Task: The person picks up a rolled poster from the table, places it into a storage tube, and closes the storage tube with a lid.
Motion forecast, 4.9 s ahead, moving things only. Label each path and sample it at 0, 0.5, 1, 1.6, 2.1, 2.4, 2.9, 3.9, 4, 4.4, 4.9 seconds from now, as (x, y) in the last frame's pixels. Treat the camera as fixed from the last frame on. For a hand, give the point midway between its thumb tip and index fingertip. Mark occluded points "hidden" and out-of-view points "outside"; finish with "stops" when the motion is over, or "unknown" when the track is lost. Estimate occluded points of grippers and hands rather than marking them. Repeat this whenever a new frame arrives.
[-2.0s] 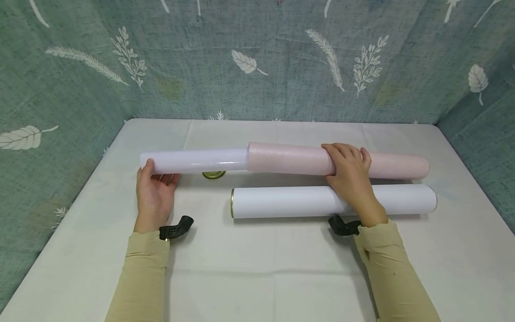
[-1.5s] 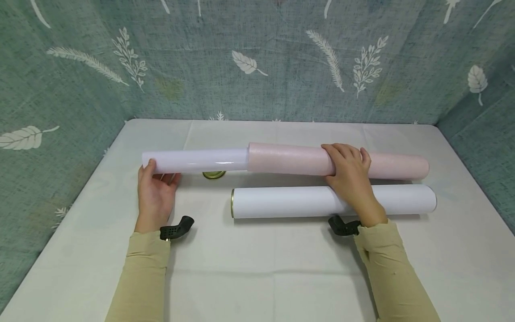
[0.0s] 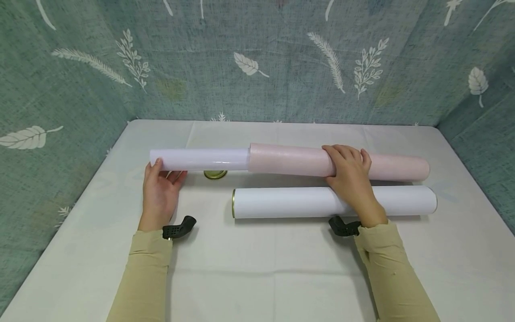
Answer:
rolled glossy white poster: (200, 159) (201, 159) (202, 157) (203, 158) (203, 157) (204, 157) (206, 158) (209, 158) stops
left hand: (153, 157) (154, 158) (157, 157) (157, 157) (157, 157) (158, 157) (161, 158) (166, 157) (167, 157) (169, 155) (173, 155)

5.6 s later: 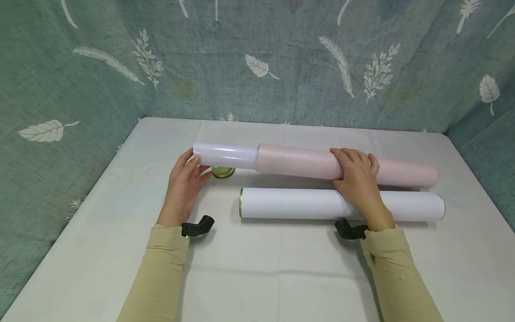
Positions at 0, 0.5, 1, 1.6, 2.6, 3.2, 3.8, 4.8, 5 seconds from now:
rolled glossy white poster: (225, 157) (227, 157) (228, 157) (230, 157) (231, 158) (233, 158) stops
left hand: (190, 153) (192, 155) (194, 155) (196, 154) (201, 154) (203, 153) (206, 154) (210, 156) (210, 156)

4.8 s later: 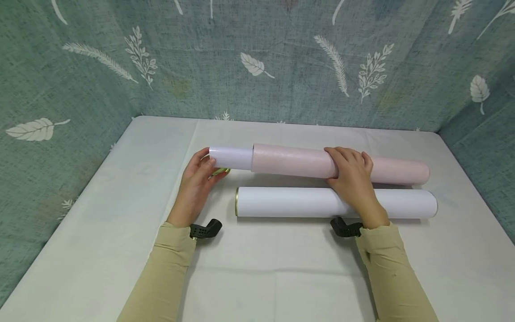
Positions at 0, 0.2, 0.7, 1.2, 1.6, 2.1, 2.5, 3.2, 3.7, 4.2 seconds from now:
rolled glossy white poster: (231, 158) (232, 158) (233, 158) (233, 159) (234, 160) (235, 160) (237, 161) (239, 162) stops
left hand: (205, 155) (206, 155) (207, 156) (209, 156) (211, 157) (213, 158) (217, 158) (221, 160) stops

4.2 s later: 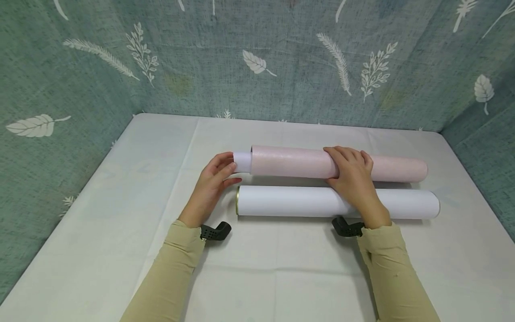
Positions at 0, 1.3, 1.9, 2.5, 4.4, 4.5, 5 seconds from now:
left hand: (226, 160) (235, 163) (240, 166) (221, 161) (216, 177) (218, 173) (219, 177)

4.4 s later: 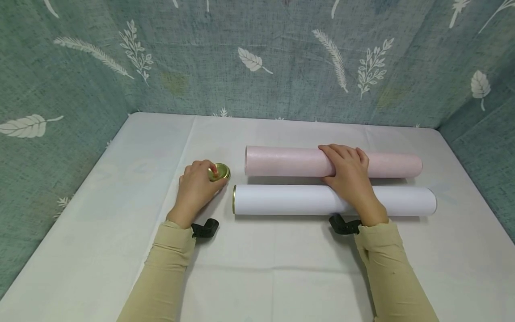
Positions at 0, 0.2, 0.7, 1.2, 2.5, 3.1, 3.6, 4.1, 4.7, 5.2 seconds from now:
round gold metal lid: (219, 172) (221, 172) (220, 176) (215, 176) (210, 176) (214, 173) (222, 170) (230, 168) (232, 169) (228, 162)
left hand: (212, 177) (215, 172) (216, 177) (211, 175) (205, 176) (208, 178) (215, 174) (221, 170) (227, 169) (224, 164)

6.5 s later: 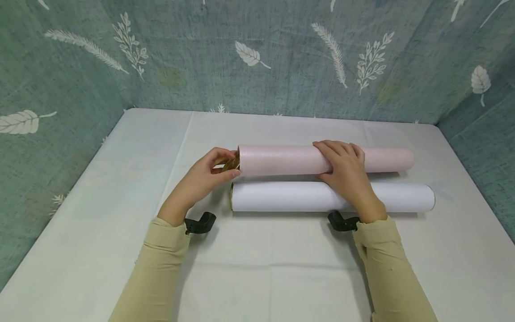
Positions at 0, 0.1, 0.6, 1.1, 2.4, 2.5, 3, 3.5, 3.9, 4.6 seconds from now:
left hand: (227, 165) (225, 165) (229, 156) (231, 156) (233, 153) (232, 152) (230, 153) (229, 152) (230, 152) (232, 156)

